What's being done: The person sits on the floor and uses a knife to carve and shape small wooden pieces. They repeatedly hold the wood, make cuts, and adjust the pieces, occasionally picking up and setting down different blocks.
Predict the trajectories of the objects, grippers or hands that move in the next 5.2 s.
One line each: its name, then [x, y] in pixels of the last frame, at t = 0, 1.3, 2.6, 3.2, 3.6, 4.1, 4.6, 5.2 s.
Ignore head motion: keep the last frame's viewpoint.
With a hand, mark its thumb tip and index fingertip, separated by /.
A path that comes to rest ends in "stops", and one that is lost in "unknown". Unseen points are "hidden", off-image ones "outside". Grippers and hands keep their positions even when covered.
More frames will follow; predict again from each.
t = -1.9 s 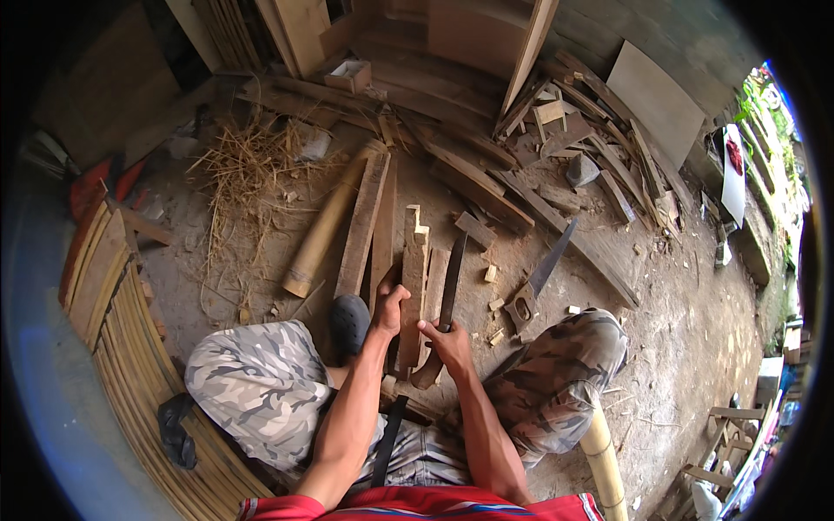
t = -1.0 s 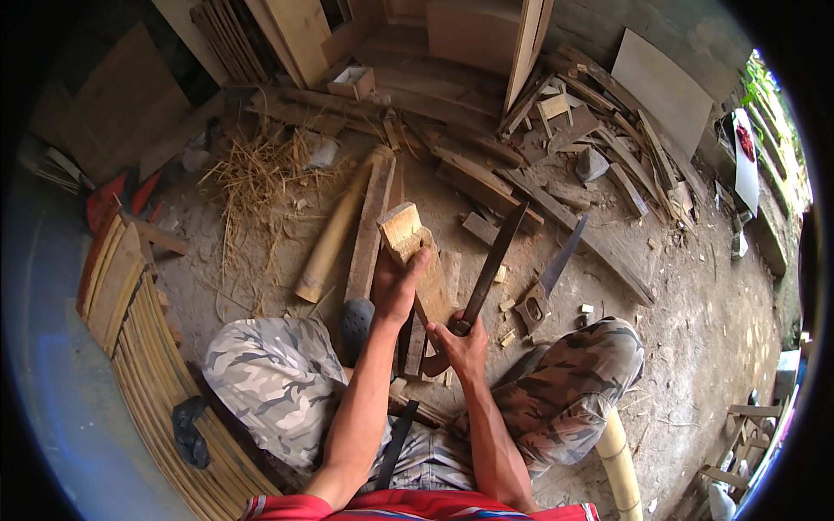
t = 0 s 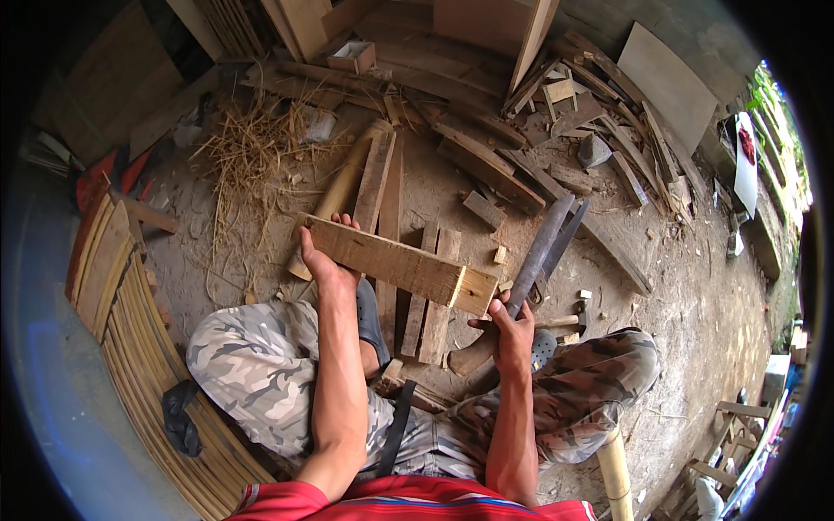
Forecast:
light wooden block with notched ends: [397, 264] [413, 273] [356, 246] [360, 249] [365, 252] [367, 253] [359, 254] [385, 254]
machete with curved wooden handle: [524, 283] [520, 283] [474, 280] [459, 286] [473, 289] [468, 292] [462, 304] [482, 311]
left hand: [299, 227]/[334, 215] [344, 242]/[372, 237] [325, 239]/[350, 221] [329, 242]/[356, 227] [328, 243]/[350, 231] [334, 242]/[357, 231] [335, 240]/[356, 231] [361, 240]/[381, 229]
right hand: [493, 301]/[501, 299] [476, 311]/[490, 302] [466, 307]/[456, 323] [452, 314]/[446, 333] [453, 318]/[445, 334] [453, 322]/[444, 338] [454, 328]/[445, 345] [470, 338]/[457, 354]

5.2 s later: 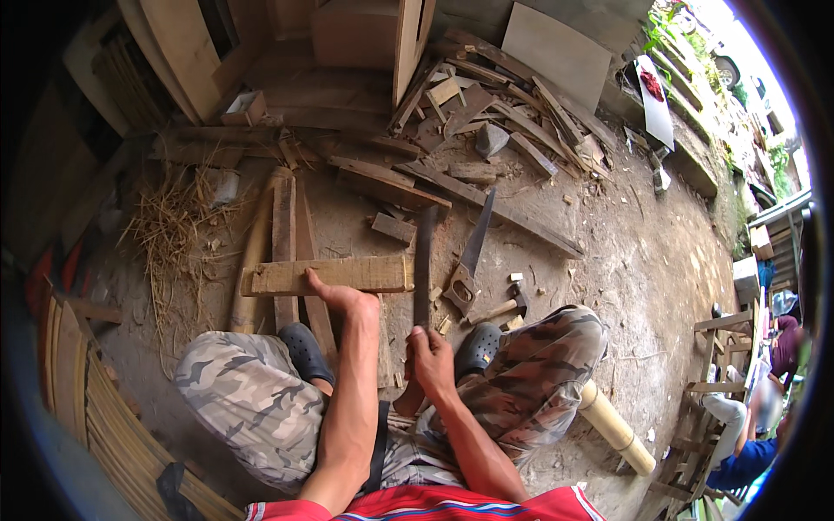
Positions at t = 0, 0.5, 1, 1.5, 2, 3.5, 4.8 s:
light wooden block with notched ends: [328, 276] [333, 273] [339, 276] [334, 278] [329, 277] [383, 255] [372, 272]
machete with curved wooden handle: [422, 300] [443, 318] [472, 319] [447, 323] [435, 324] [481, 290] [468, 241]
left hand: [305, 268]/[319, 256] [320, 263]/[340, 252] [321, 262]/[346, 249] [318, 264]/[343, 252] [317, 265]/[337, 254] [376, 251]/[379, 239] [396, 250]/[378, 271]
right hand: [419, 325]/[413, 343] [441, 339]/[433, 355] [449, 350]/[439, 363] [442, 351]/[435, 366] [435, 351]/[428, 366] [474, 330]/[465, 339] [481, 260]/[482, 276]

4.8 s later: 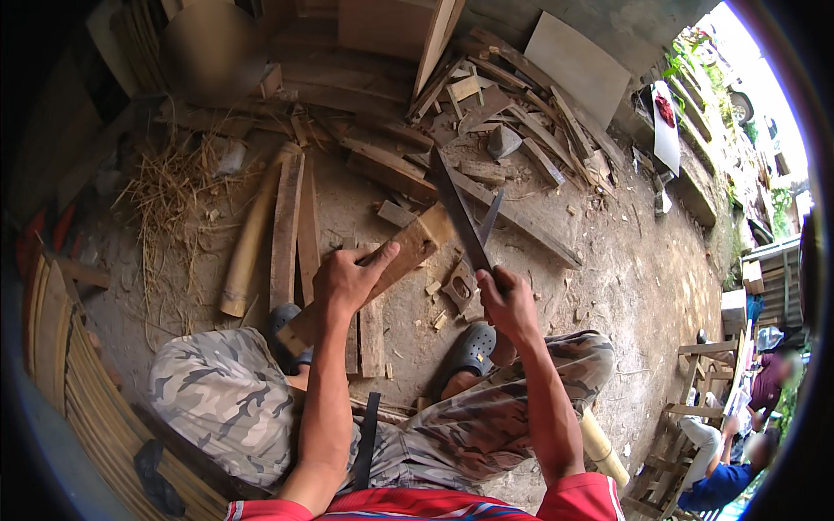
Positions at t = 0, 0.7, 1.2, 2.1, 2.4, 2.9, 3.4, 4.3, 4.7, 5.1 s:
light wooden block with notched ends: [371, 274] [376, 275] [340, 278] [347, 295] [343, 296] stops
machete with curved wooden handle: [474, 247] [480, 240] [515, 244] [571, 245] [576, 252] [474, 290] [479, 222] [484, 270] [453, 303] [421, 302]
dark brown wooden block: [395, 180] [395, 180] [395, 180] [395, 180] [395, 180] [395, 180] [395, 180] [388, 224] [311, 296] [332, 337]
left hand: [397, 249]/[374, 269] [395, 251]/[371, 278] [333, 246]/[323, 257] [361, 324]/[325, 300] [361, 320]/[322, 303] [370, 282]/[351, 249] [386, 182]/[375, 205] [303, 233]/[319, 223] [266, 272]/[281, 272] [285, 309]/[310, 304]
right hand: [487, 269]/[486, 286] [473, 268]/[475, 287] [484, 265]/[484, 280] [496, 256]/[500, 274] [485, 270]/[495, 283] [449, 354]/[451, 349] [452, 332]/[456, 336] [451, 333]/[450, 333] [452, 316]/[457, 312] [429, 318]/[431, 295]

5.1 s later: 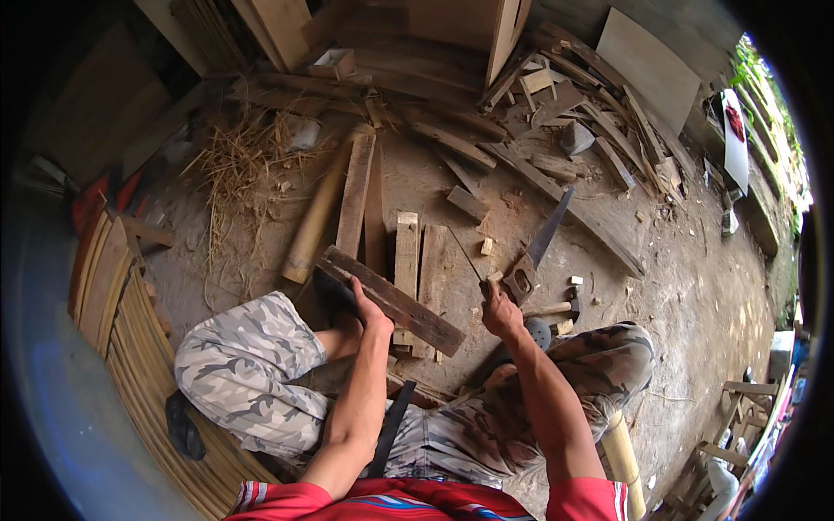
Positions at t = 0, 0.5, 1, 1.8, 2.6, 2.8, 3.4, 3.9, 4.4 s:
machete with curved wooden handle: [480, 279] [483, 299] [448, 283] stops
dark brown wooden block: [391, 301] [398, 301] [402, 299] [437, 282] [494, 262] [476, 241] [472, 258] [460, 286] [456, 286]
left hand: [350, 278]/[375, 276] [354, 280]/[371, 275] [368, 270]/[380, 272] [461, 290]/[447, 267] [473, 252]/[458, 239] [483, 264]/[475, 248] [485, 283]/[482, 283] [462, 303]/[463, 309] [463, 311]/[471, 311]
right hand: [489, 305]/[494, 283] [487, 341]/[493, 340] [443, 321]/[457, 311] [469, 292]/[471, 295] [534, 283]/[532, 285] [517, 267]/[514, 271] [503, 278]/[508, 288] [472, 299]/[483, 284] [476, 311]/[480, 287]

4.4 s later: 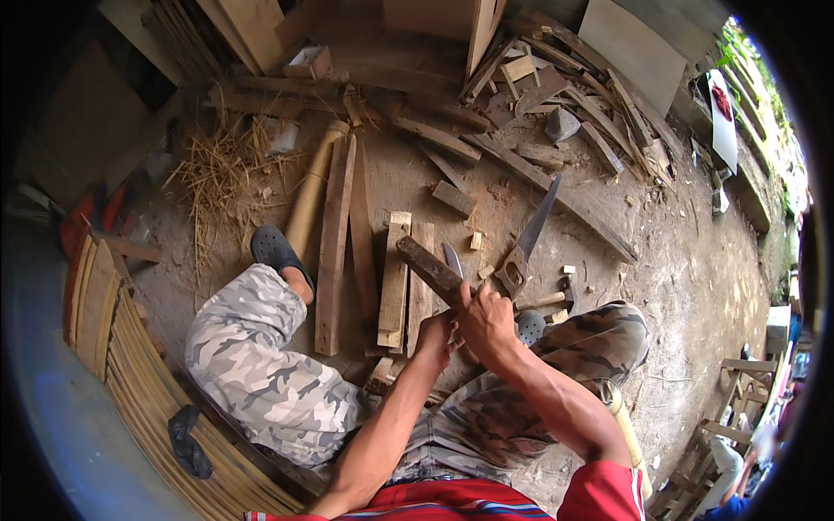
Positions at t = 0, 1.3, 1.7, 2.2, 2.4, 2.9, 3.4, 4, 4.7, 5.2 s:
dark brown wooden block: [446, 284] [485, 275] [457, 279] [465, 279] [462, 280] [459, 280] [467, 273] [465, 290] [466, 288] [467, 300]
left hand: [454, 308]/[463, 308] [455, 294]/[454, 297] [465, 283]/[473, 285] [460, 283]/[467, 294] [462, 286]/[467, 288] [459, 293]/[457, 283] [456, 286]/[449, 276] [464, 302]/[459, 301] [456, 301]/[451, 297] [446, 294]/[437, 286]
right hand: [468, 308]/[470, 283] [510, 273]/[521, 267] [483, 282]/[496, 280] [474, 295]/[491, 279] [472, 296]/[489, 282] [468, 301]/[483, 287] [478, 285]/[488, 274] [481, 298]/[491, 284] [474, 302]/[484, 286] [483, 307]/[496, 292]

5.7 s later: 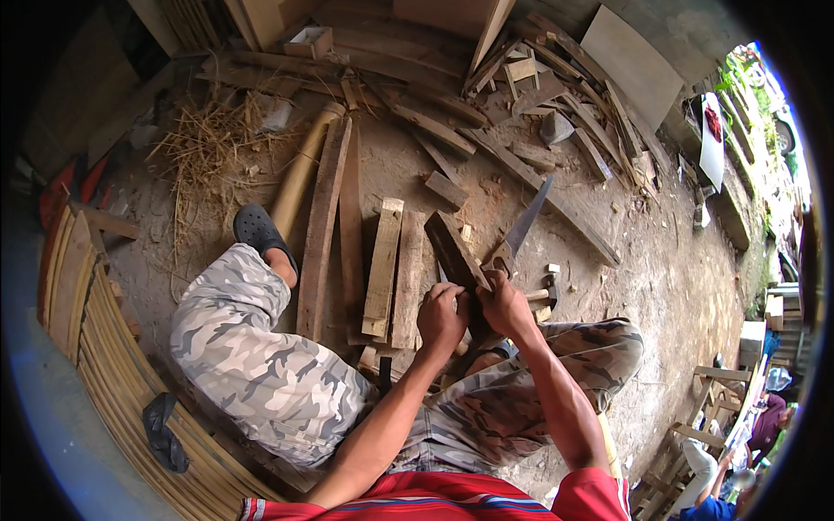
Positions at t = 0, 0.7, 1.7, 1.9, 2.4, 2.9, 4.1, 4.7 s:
dark brown wooden block: [464, 275] [455, 283] [457, 281] [455, 282] [455, 290] [487, 274] [508, 283] [505, 288]
left hand: [465, 295]/[461, 290] [445, 296]/[438, 295] [456, 302]/[451, 299] [456, 305]/[450, 300] [455, 314]/[450, 304] [394, 268]/[385, 279] [396, 281]/[362, 270] [406, 289]/[373, 278]
right hand: [481, 289]/[492, 273] [476, 293]/[487, 275] [472, 296]/[485, 275] [472, 298]/[484, 276] [470, 305]/[484, 282] [500, 275]/[513, 260] [520, 291]/[534, 279] [510, 297]/[522, 287]

